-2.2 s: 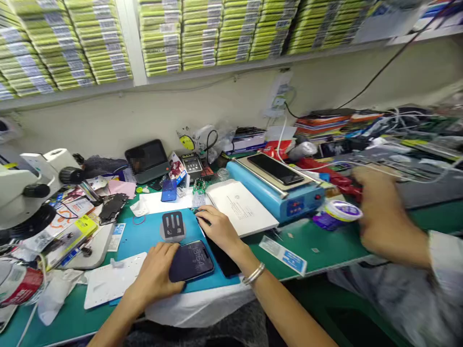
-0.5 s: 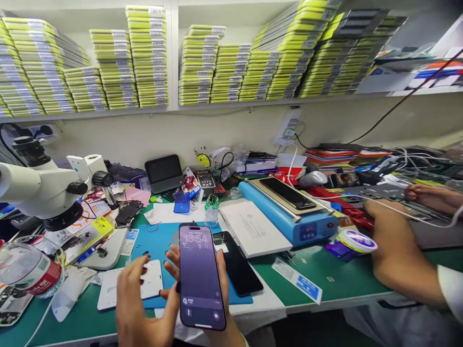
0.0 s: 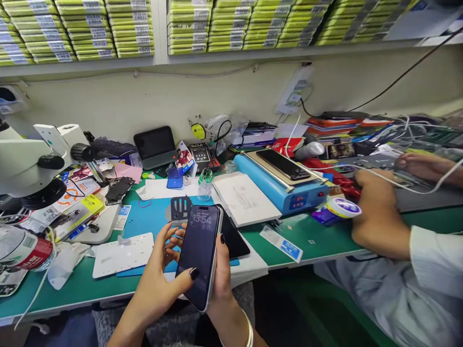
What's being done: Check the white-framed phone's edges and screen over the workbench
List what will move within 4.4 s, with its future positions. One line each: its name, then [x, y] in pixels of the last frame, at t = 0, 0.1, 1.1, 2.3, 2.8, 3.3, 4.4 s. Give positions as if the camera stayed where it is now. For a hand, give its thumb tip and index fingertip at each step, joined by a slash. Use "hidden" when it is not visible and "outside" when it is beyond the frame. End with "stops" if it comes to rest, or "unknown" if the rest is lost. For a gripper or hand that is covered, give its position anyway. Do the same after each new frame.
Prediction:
white-framed smartphone: [198, 254] [201, 258] [207, 265] [209, 267] [208, 268] [208, 267] [203, 266]
left hand: [191, 266]/[171, 225] [195, 266]/[176, 223] [202, 269]/[195, 229] [199, 277]/[197, 237] [201, 276]/[196, 237] [201, 280]/[198, 238] [200, 283]/[201, 239]
right hand: [216, 232]/[185, 227] [215, 234]/[184, 229] [218, 240]/[188, 234] [203, 254]/[190, 243] [200, 256]/[193, 249] [200, 253]/[191, 248] [195, 258]/[190, 245]

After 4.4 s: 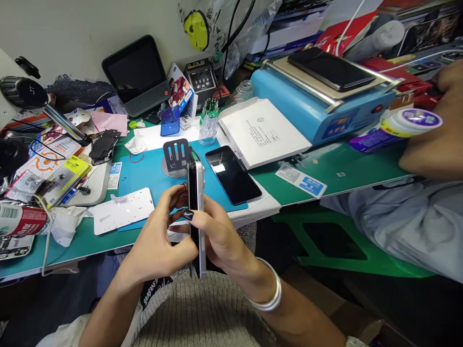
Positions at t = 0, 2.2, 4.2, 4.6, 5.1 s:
white-framed smartphone: [197, 219] [197, 256] [177, 247] stops
left hand: [194, 236]/[194, 188] [162, 197]/[197, 202] [143, 220]/[171, 209] [141, 218]/[167, 208] [138, 217]/[171, 206]
right hand: [185, 213]/[181, 198] [187, 262]/[188, 248] [187, 264]/[189, 230] [190, 264]/[186, 233] [192, 265]/[183, 234]

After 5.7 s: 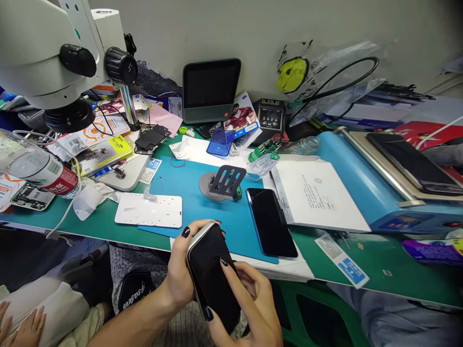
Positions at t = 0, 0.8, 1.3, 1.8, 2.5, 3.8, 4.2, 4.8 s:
white-framed smartphone: [214, 277] [215, 275] [212, 275] [207, 321] [214, 320] outside outside outside
left hand: [190, 224]/[218, 225] [190, 226]/[214, 223] [207, 252]/[217, 230] [205, 273]/[225, 276] [202, 301]/[184, 314] unknown
right hand: [219, 299]/[222, 263] [217, 294]/[215, 260] [216, 301]/[225, 269] [223, 312]/[236, 346] [228, 316]/[226, 338] outside outside outside

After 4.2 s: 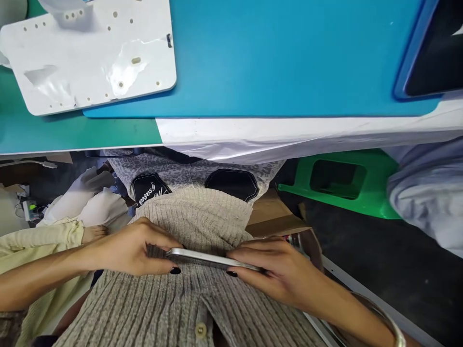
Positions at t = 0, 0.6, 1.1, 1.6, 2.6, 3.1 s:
white-framed smartphone: [213, 259] [199, 243] [204, 243] [212, 246] [212, 258] [206, 250]
left hand: [175, 269]/[187, 261] [175, 246]/[187, 236] [187, 239]/[183, 249] [199, 255]/[201, 257] [196, 262]/[197, 263] [196, 251]/[196, 257]
right hand: [233, 268]/[233, 270] [223, 250]/[220, 260] [224, 240]/[215, 226] [240, 241]/[231, 240] [227, 262]/[219, 258] [215, 251]/[209, 249]

